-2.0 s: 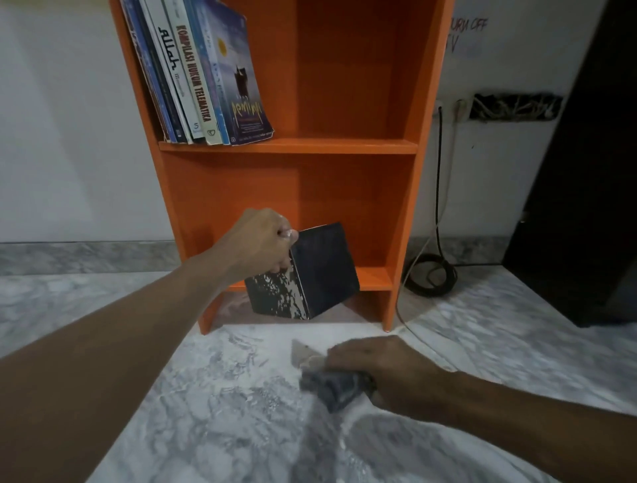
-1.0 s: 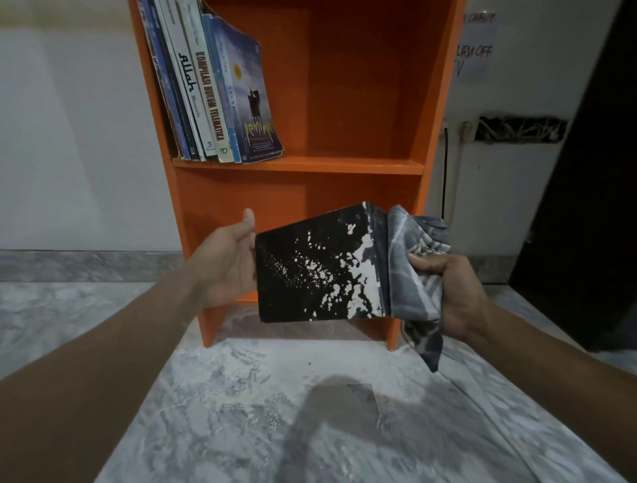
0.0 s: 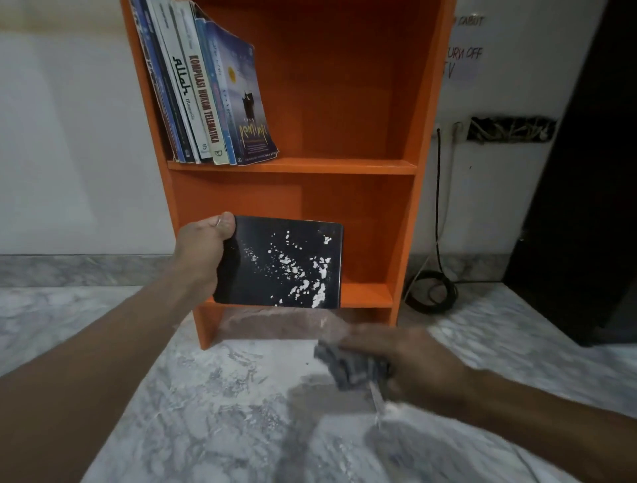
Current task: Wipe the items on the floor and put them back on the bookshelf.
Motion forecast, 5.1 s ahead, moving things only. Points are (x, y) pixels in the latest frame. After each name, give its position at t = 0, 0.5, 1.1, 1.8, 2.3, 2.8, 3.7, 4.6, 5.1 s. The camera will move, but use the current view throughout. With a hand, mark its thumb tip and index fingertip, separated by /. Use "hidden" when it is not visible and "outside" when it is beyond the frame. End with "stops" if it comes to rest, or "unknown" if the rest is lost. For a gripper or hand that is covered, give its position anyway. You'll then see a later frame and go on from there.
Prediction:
black metal bookend: (281, 262) (296, 259) (310, 263) (310, 266) (295, 274) (301, 311) (281, 247) (331, 127) (306, 146)
gray plaid rag: (351, 367) (325, 399) (312, 420) (307, 344) (277, 445) outside hidden hidden hidden
row of paperback books: (204, 88) (204, 88) (204, 88) (204, 88) (204, 88) (204, 88) (204, 88) (200, 67) (222, 82)
left hand: (236, 212)/(248, 228) (254, 206)/(267, 218) (274, 210)/(280, 221) (266, 223)/(275, 227) (249, 239)/(256, 251) (252, 264)/(263, 279) (242, 161)/(250, 193) (222, 94)/(176, 93) (243, 92)/(150, 63)
right hand: (382, 372)/(334, 340) (353, 387)/(315, 371) (342, 410)/(304, 402) (337, 347)/(295, 321) (313, 434)/(285, 428) outside/(273, 458) (271, 292)/(286, 181) (284, 115)/(303, 80) (306, 117)/(303, 84)

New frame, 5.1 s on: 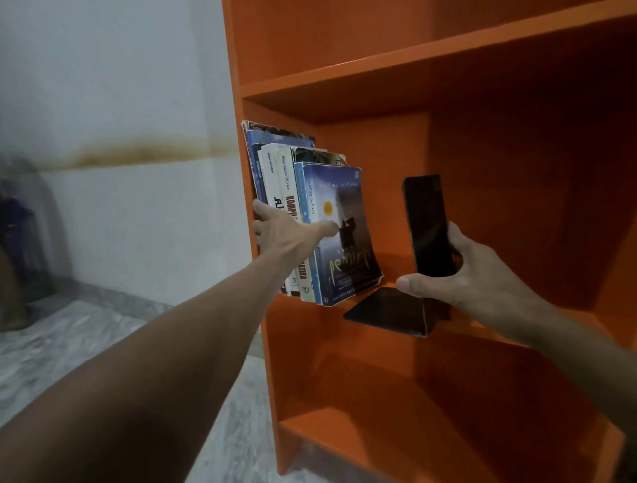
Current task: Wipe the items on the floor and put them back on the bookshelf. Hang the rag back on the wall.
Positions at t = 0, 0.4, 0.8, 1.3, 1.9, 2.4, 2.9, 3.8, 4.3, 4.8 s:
black metal bookend: (426, 251) (381, 250) (351, 241) (330, 233) (335, 233) (346, 233) stops
row of paperback books: (314, 219) (312, 213) (302, 215) (286, 209) (284, 210) (265, 293) stops
left hand: (338, 224)/(254, 201) (345, 197)/(263, 188) (329, 204)/(261, 194) (312, 212)/(251, 192) (311, 228)/(241, 197) (271, 352)/(233, 313) outside outside outside outside
right hand: (400, 284)/(407, 225) (362, 275)/(377, 231) (322, 263)/(358, 232) (307, 228)/(316, 231) (311, 241)/(316, 252) (287, 301)/(290, 305) outside outside outside outside

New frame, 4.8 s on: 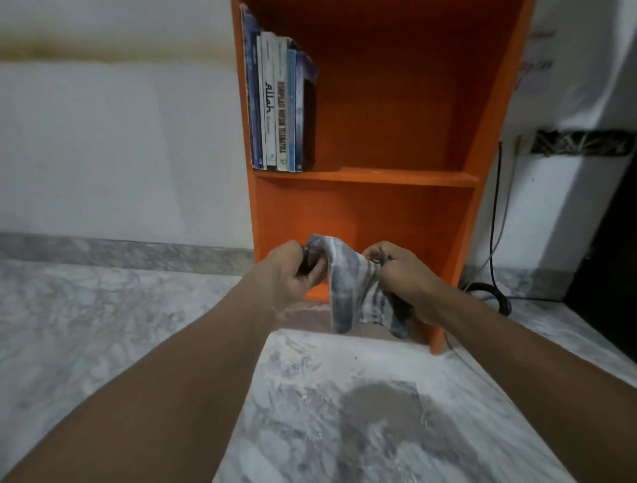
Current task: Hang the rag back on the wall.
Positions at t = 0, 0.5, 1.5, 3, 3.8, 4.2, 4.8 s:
gray plaid rag: (353, 287) (337, 192) hidden outside outside outside outside
left hand: (308, 262)/(323, 251) (312, 171)/(300, 184) outside outside outside outside outside
right hand: (377, 280)/(361, 267) (359, 190)/(367, 184) outside outside outside outside outside

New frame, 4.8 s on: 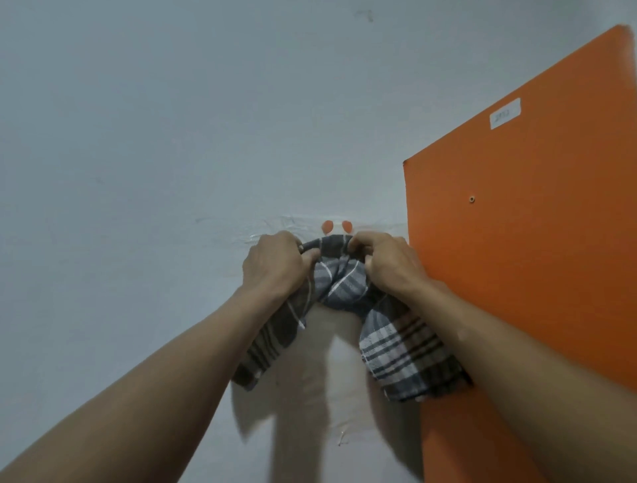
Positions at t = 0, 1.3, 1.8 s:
gray plaid rag: (346, 294) (341, 359) (343, 357)
left hand: (318, 247)/(299, 263) (320, 304)/(326, 303) (312, 285)/(300, 271)
right hand: (370, 259)/(344, 251) (342, 253)/(348, 263) (368, 261)/(361, 265)

